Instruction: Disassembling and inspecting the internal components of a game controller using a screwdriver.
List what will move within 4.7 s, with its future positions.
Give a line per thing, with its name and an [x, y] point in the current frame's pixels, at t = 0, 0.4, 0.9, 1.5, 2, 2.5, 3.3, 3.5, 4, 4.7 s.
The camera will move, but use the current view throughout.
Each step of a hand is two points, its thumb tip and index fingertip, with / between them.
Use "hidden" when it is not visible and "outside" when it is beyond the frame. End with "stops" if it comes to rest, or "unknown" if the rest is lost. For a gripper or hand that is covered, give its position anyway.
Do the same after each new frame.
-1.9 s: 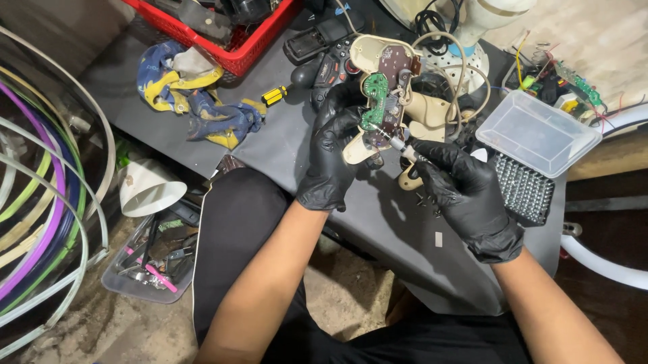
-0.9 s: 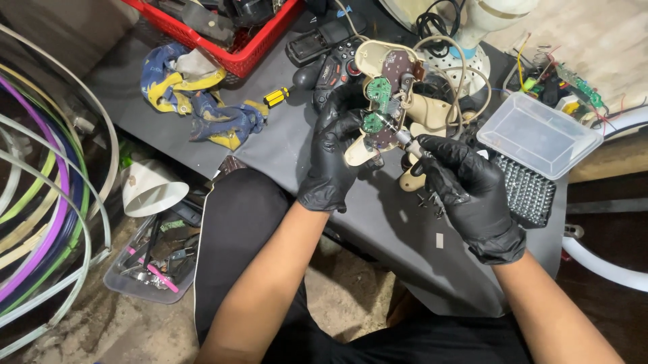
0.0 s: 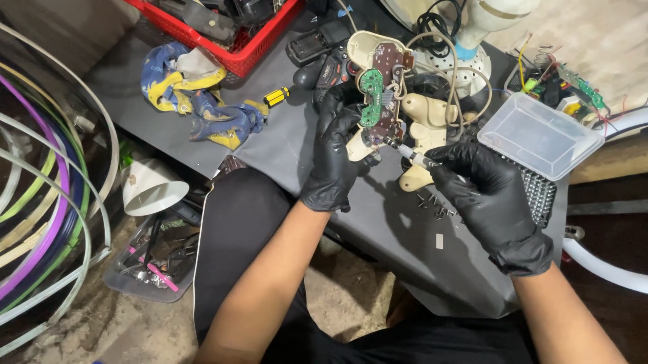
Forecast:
opened cream controller with circuit boards: [380, 95] [382, 98] [384, 99] [388, 103] [387, 112] [393, 116] [386, 111] stops
silver precision screwdriver: [417, 158] [404, 163] [407, 161] [404, 167] [396, 174] [396, 175] [391, 173] stops
left hand: [358, 107]/[353, 74] [358, 110]/[350, 85] [353, 118]/[344, 98] [357, 118]/[346, 95] [362, 131]/[356, 109] [362, 137]/[359, 116] [353, 138]/[350, 112] [355, 136]/[348, 109] [355, 132]/[348, 108] [361, 123]/[353, 98]
right hand: [433, 171]/[434, 157] [420, 172]/[418, 161] [419, 169]/[417, 158] [420, 175]/[415, 163] [401, 179]/[400, 166] [398, 180]/[399, 163] [388, 190]/[402, 186] [397, 183]/[406, 193] [382, 189]/[399, 188] [404, 188]/[396, 182]

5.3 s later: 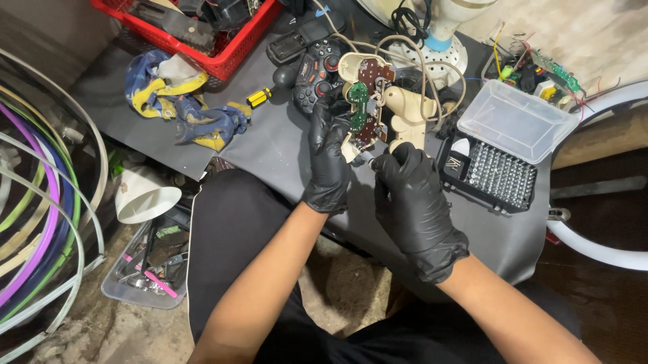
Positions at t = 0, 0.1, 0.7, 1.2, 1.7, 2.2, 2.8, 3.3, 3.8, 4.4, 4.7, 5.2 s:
silver precision screwdriver: [371, 162] [371, 163] [373, 163] [374, 162] [377, 163] [379, 164] [380, 167] [380, 169] [381, 170] [381, 170] [382, 168] [404, 162]
left hand: [345, 117]/[335, 94] [343, 121]/[335, 99] [344, 120]/[339, 99] [344, 126]/[336, 102] [344, 118]/[337, 98] [337, 123]/[330, 105] [341, 125]/[334, 107] [346, 119]/[337, 98] [345, 121]/[338, 101] [342, 125]/[336, 105] [344, 126]/[337, 106] [344, 118]/[336, 98]
right hand: [389, 173]/[382, 176] [385, 174]/[385, 176] [383, 174]/[383, 179] [384, 173]/[384, 180] [388, 172]/[389, 179] [380, 171]/[384, 168] [385, 173]/[388, 165] [385, 176]/[389, 161] [382, 179]/[388, 165] [387, 185]/[383, 162] [386, 174]/[387, 162] [404, 173]/[413, 152]

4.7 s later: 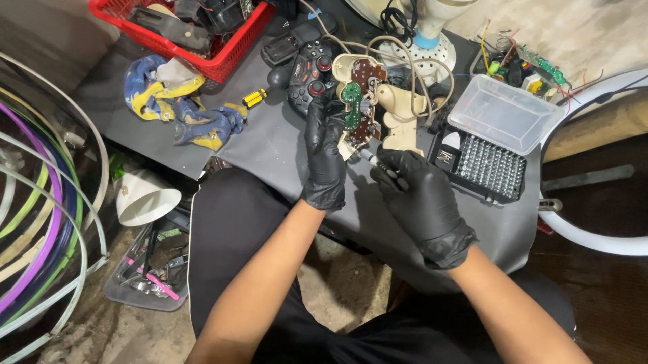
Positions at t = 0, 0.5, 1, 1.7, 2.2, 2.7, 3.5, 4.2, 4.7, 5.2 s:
opened cream controller with circuit boards: [358, 105] [355, 104] [358, 108] [361, 109] [361, 109] [361, 109] [370, 111] [383, 117] [389, 115] [390, 117]
silver precision screwdriver: [374, 161] [393, 153] [374, 143] [383, 131] [429, 141] [425, 176] [440, 151] [417, 120] [423, 119] [424, 118]
left hand: [336, 123]/[329, 103] [336, 114]/[327, 95] [339, 117]/[330, 99] [345, 117]/[338, 99] [336, 125]/[327, 109] [349, 114]/[336, 96] [355, 113]/[347, 95] [371, 120]/[368, 100] [386, 138]/[377, 101] [380, 123]/[375, 99]
right hand: [377, 167]/[378, 156] [393, 164]/[402, 144] [358, 153]/[365, 143] [358, 144]/[364, 133] [405, 167]/[413, 164] [413, 189]/[415, 184] [422, 162]/[423, 162] [388, 122]/[398, 124] [393, 126]/[407, 129] [398, 125]/[407, 132]

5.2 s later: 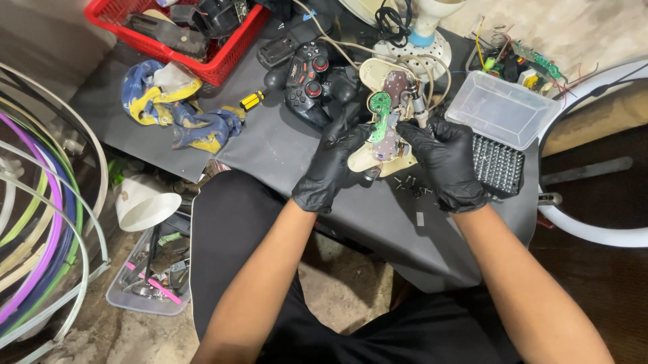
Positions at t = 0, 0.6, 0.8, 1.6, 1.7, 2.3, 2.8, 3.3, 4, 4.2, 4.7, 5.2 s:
opened cream controller with circuit boards: [386, 115] [371, 110] [363, 108] [354, 105] [355, 105] [358, 106] [360, 107] [363, 108] [368, 113] stops
silver precision screwdriver: [420, 115] [413, 115] [417, 116] [412, 117] [408, 121] [394, 131] [388, 133] [384, 138] [385, 142] stops
left hand: [376, 122]/[371, 98] [351, 121]/[345, 100] [350, 123]/[342, 101] [338, 108]/[337, 99] [340, 108]/[335, 94] [343, 103]/[334, 82] [344, 106]/[334, 82] [350, 112]/[336, 85] [362, 119]/[354, 96] stops
right hand: [394, 123]/[404, 130] [391, 124]/[399, 133] [418, 123]/[410, 134] [410, 130]/[414, 119] [409, 133]/[415, 124] [399, 145]/[405, 126] [394, 150]/[397, 132] [396, 157]/[391, 133] [390, 156]/[391, 145] [391, 165]/[387, 150] [388, 155]/[395, 149] [393, 162]/[386, 149]

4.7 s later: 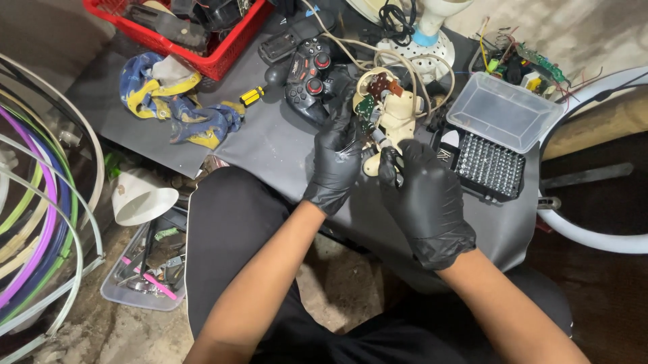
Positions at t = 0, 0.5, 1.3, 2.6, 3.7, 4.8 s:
right hand: [391, 156]/[399, 150] [396, 163]/[389, 149] [394, 158]/[394, 149] [394, 148]/[399, 163] [389, 155]/[392, 141] [386, 161]/[399, 155]

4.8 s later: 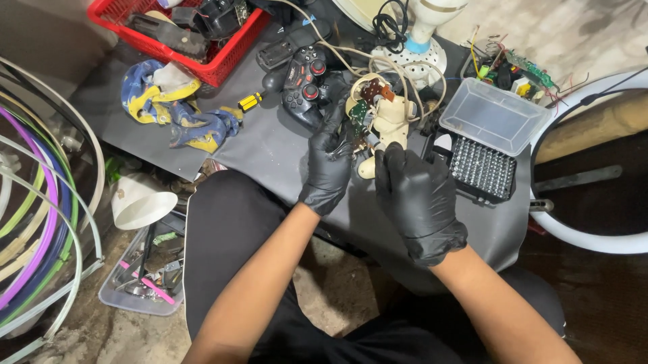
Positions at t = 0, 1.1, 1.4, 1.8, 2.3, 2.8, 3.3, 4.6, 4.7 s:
silver precision screwdriver: [377, 145] [377, 144] [381, 147] [382, 146] [383, 146] [384, 146] [398, 139] [387, 115] [386, 117]
right hand: [378, 164]/[391, 158] [386, 157]/[386, 150] [387, 156]/[383, 138] [387, 155]/[388, 148] [390, 157]/[391, 148] [385, 151]/[392, 146] [395, 146]/[404, 133] [361, 116]/[369, 117] [367, 117]/[371, 114]

